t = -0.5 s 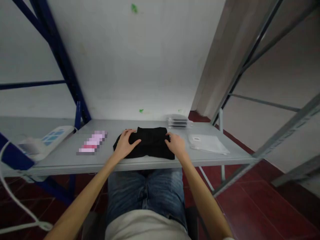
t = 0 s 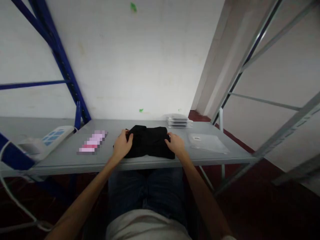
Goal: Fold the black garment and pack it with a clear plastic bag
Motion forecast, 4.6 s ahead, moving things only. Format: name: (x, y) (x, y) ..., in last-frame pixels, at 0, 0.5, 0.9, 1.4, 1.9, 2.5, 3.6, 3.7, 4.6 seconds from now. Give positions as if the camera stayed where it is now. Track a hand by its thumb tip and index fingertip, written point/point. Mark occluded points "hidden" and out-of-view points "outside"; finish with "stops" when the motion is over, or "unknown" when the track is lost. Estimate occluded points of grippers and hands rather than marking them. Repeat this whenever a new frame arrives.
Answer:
right hand: (166, 140)/(168, 135) (168, 139)/(168, 133) (168, 136)/(168, 132) (172, 143)/(168, 139) (166, 150)/(166, 146) (167, 151)/(159, 144) (150, 147)/(154, 135) (150, 149)/(154, 137) (170, 143)/(168, 139)

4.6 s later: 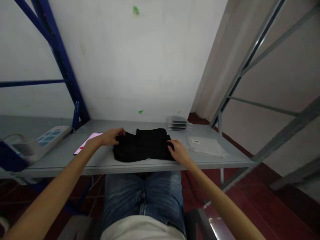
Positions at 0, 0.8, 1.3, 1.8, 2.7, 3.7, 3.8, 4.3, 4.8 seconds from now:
clear plastic bag: (177, 119) (177, 119) (177, 119) (177, 119) (177, 119) (175, 120) (170, 122) (150, 138) (145, 136)
left hand: (119, 141)/(125, 136) (137, 145)/(139, 144) (141, 126)/(142, 124) (138, 141)/(142, 134) (141, 138)/(141, 132) (159, 152)/(156, 140) (159, 151)/(155, 139) (142, 144)/(143, 144) (145, 144)/(146, 138)
right hand: (169, 146)/(167, 141) (169, 140)/(166, 139) (156, 126)/(154, 122) (138, 138)/(139, 132) (154, 135)/(153, 129) (172, 121)/(172, 121) (166, 124)/(165, 123) (157, 146)/(154, 143) (156, 138)/(154, 138)

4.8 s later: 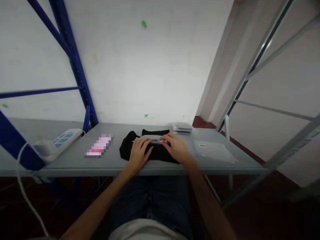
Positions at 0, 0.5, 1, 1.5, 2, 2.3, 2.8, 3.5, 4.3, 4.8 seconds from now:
clear plastic bag: (151, 139) (152, 142) (157, 140) (156, 142) (154, 141) (147, 134) (137, 118) (156, 138) (158, 140) (209, 145)
small folded black cloth: (156, 144) (156, 142) (157, 140) (158, 144) (157, 144) (163, 134) (157, 137) hidden hidden (159, 141)
left hand: (151, 147)/(152, 142) (151, 147)/(153, 146) (140, 138)/(140, 138) (149, 143)/(148, 142) (151, 151)/(151, 138) (135, 136)/(136, 134) (127, 129)/(129, 126) (153, 148)/(156, 145) (153, 146)/(155, 143) (148, 150)/(149, 144)
right hand: (163, 142)/(160, 141) (157, 144)/(155, 145) (177, 133)/(173, 132) (162, 148)/(161, 141) (161, 146)/(154, 141) (172, 137)/(169, 128) (170, 143)/(163, 138) (152, 148)/(151, 145) (169, 146)/(162, 139) (220, 148)/(211, 142)

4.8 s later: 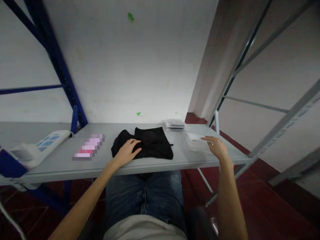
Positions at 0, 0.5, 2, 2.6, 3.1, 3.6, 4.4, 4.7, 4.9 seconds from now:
clear plastic bag: (200, 140) (202, 143) (205, 145) stops
left hand: (141, 148)/(142, 142) (141, 150)/(142, 145) (135, 139)/(136, 135) (138, 145)/(135, 141) (121, 133)/(110, 130) (121, 135)/(120, 130) (122, 142)/(127, 140) (118, 152)/(123, 156) (118, 142)/(126, 137)
right hand: (210, 143)/(202, 137) (210, 148)/(206, 142) (157, 140)/(157, 134) (165, 138)/(162, 134) (165, 140)/(166, 138) (166, 139)/(166, 138) (170, 141)/(168, 138) (175, 153)/(170, 155) (173, 146)/(169, 144)

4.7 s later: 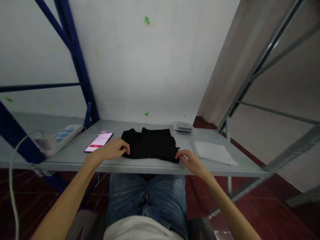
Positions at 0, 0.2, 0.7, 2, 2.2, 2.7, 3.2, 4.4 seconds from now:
clear plastic bag: (183, 125) (183, 125) (183, 125) (183, 125) (183, 125) (183, 125) (183, 125) (151, 139)
left hand: (125, 149)/(129, 154) (126, 140)/(133, 136) (129, 138)/(130, 138) (148, 127)/(149, 125) (149, 137)/(150, 133) (145, 138)/(145, 133) (153, 139)/(152, 132) (150, 142)/(151, 138)
right hand: (182, 156)/(176, 157) (180, 149)/(176, 146) (175, 145)/(172, 140) (162, 127)/(163, 122) (151, 134)/(151, 129) (154, 147)/(158, 139) (175, 132)/(174, 127) (155, 145)/(154, 142)

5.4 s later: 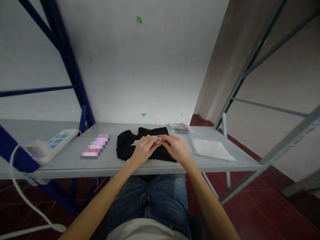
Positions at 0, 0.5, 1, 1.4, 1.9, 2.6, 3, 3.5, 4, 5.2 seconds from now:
clear plastic bag: (150, 141) (158, 136) (157, 137) (157, 138) (154, 139) (127, 122) (156, 137) (151, 137) (151, 136) (161, 138)
left hand: (159, 145)/(160, 142) (151, 139)/(151, 138) (143, 140)/(144, 139) (147, 143)/(148, 142) (147, 143)/(149, 142) (115, 126)/(110, 124) (146, 141)/(143, 140) (151, 145)/(148, 143) (146, 141)/(143, 140) (149, 142)/(147, 146)
right hand: (161, 141)/(157, 137) (171, 134)/(167, 134) (173, 135)/(171, 134) (168, 142)/(166, 138) (163, 144)/(154, 138) (167, 139)/(160, 134) (172, 143)/(166, 143) (153, 146)/(151, 145) (159, 141)/(157, 141) (175, 142)/(174, 128)

